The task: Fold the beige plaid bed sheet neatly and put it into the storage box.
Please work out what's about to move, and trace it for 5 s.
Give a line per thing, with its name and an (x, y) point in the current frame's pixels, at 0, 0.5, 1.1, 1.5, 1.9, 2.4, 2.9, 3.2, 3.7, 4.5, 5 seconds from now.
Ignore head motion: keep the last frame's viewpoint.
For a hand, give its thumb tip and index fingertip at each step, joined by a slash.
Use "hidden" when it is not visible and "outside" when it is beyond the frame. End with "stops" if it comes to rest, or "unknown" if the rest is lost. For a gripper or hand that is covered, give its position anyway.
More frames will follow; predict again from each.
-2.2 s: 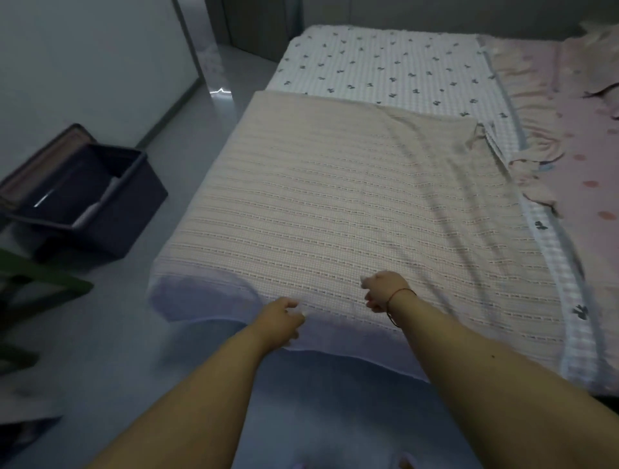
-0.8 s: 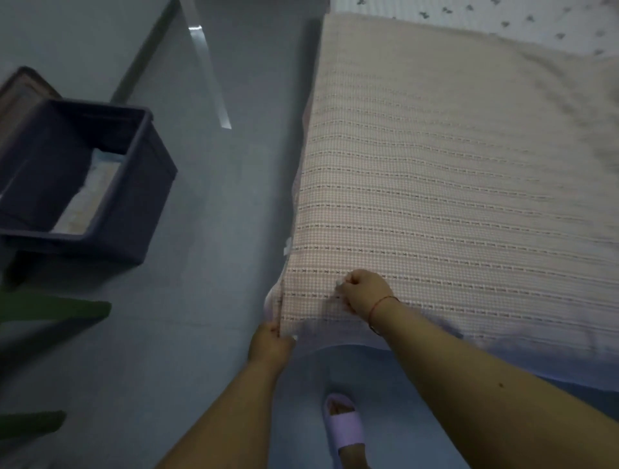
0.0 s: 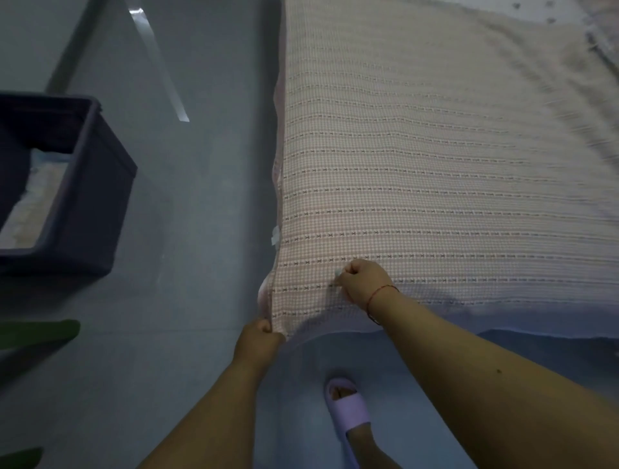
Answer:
beige plaid bed sheet: (445, 155) (448, 168) (544, 187) (566, 200) (592, 210) outside outside outside outside outside outside
left hand: (284, 335)/(276, 340) (308, 357)/(304, 354) (321, 380)/(338, 351) (355, 387)/(380, 376) (376, 382)/(392, 372) (506, 440)/(520, 342) (473, 153)/(436, 180) outside/(396, 40) outside outside outside
right hand: (338, 272)/(344, 284) (332, 296)/(340, 307) (387, 378)/(390, 390) (410, 402)/(392, 427) (429, 386)/(402, 380) (502, 321)/(477, 312) (534, 249)/(539, 242) (595, 131)/(587, 133) outside outside outside

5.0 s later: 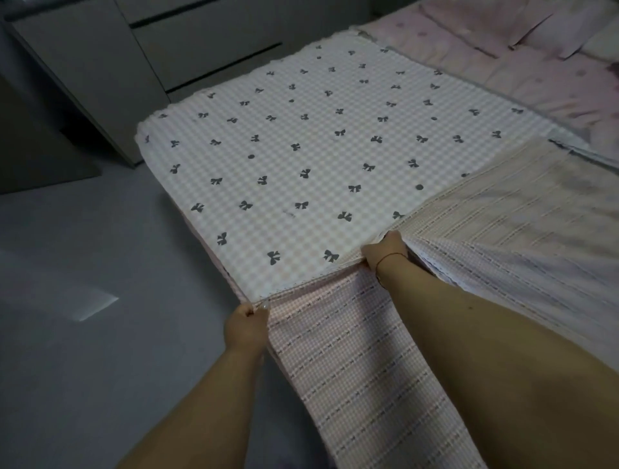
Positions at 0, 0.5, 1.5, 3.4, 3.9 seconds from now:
beige plaid bed sheet: (474, 276) (467, 282) (541, 290) (537, 244) (534, 249)
left hand: (264, 308)/(259, 320) (275, 293)/(271, 284) (499, 293)/(492, 305) (527, 231)/(530, 227) (516, 237)/(515, 237)
right hand: (364, 247)/(377, 241) (356, 266)/(367, 253) (571, 328)/(561, 340) (606, 178)/outside (549, 205)/(563, 200)

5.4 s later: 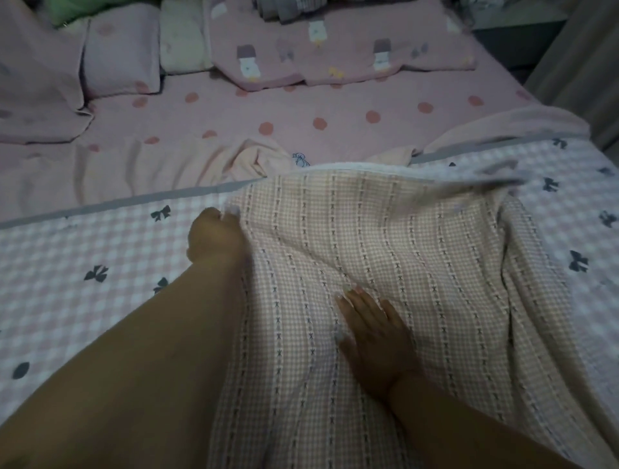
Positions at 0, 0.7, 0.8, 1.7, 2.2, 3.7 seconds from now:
beige plaid bed sheet: (372, 334) (371, 381) (376, 388) outside outside outside
left hand: (227, 205)/(225, 224) (318, 370)/(300, 331) (316, 365)/(296, 328) outside/(386, 422) outside outside
right hand: (340, 330)/(341, 298) (339, 324)/(341, 295) (336, 326)/(339, 289) (464, 468)/(456, 403) outside outside

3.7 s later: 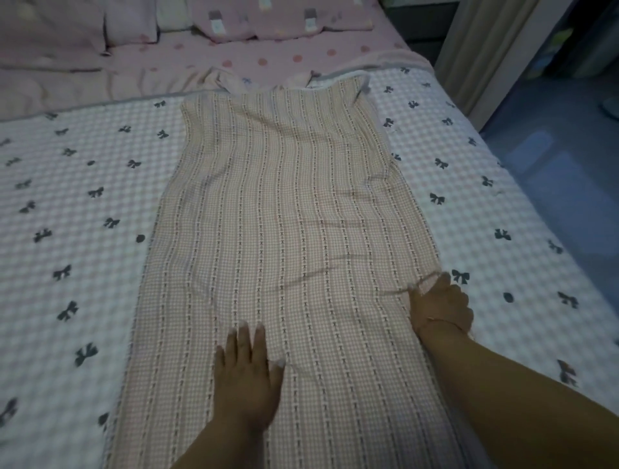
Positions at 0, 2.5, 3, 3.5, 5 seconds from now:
beige plaid bed sheet: (285, 256) hidden hidden (286, 282) (290, 179)

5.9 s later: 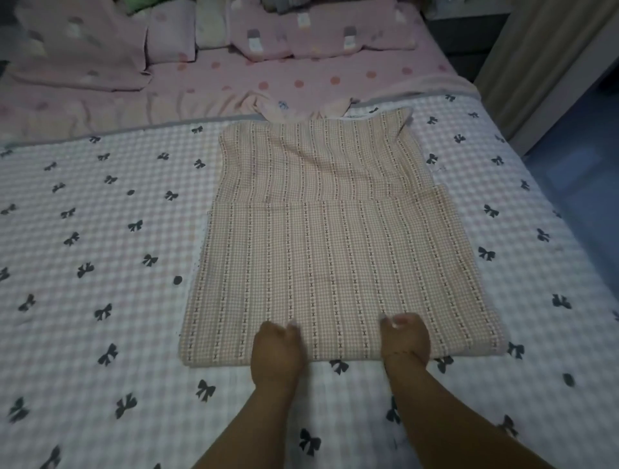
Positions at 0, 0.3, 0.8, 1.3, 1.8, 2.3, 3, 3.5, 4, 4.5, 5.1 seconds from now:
beige plaid bed sheet: (331, 242) (330, 240) (336, 239) (359, 372) outside (341, 302) (326, 249) (328, 248) (325, 251) (347, 349) (360, 375)
left hand: (289, 320)/(285, 336) (259, 318)/(257, 340) (258, 323)/(248, 320) outside outside (207, 241)/(221, 245) (279, 266)/(258, 249) (325, 294)/(314, 265) (292, 301)/(293, 298) (384, 461)/(378, 452) (335, 341)/(333, 302)
right hand: (381, 314)/(395, 318) (418, 318)/(433, 350) (438, 314)/(435, 320) (517, 453)/(521, 457) outside (460, 220)/(455, 226) (371, 255)/(391, 238) (335, 278)/(346, 255) (351, 297)/(353, 304) (443, 397)/(456, 424) (378, 378)/(391, 353)

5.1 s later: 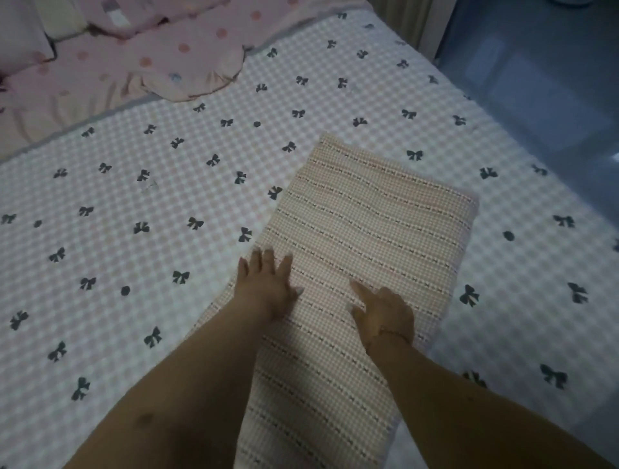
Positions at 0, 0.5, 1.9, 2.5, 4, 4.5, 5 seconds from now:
beige plaid bed sheet: (334, 305) (342, 299) (196, 177) (281, 295) (292, 294) (320, 271) (526, 327)
left hand: (301, 284)/(288, 251) (302, 266)/(273, 257) outside (211, 353)/(206, 373) (213, 294)/(201, 279) (202, 255)/(194, 228) (365, 211)/(369, 174)
right hand: (349, 300)/(355, 274) (391, 303)/(444, 318) (350, 60)/outside (383, 276)/(400, 274) (344, 244)/(362, 216) (395, 203)/(404, 172) outside

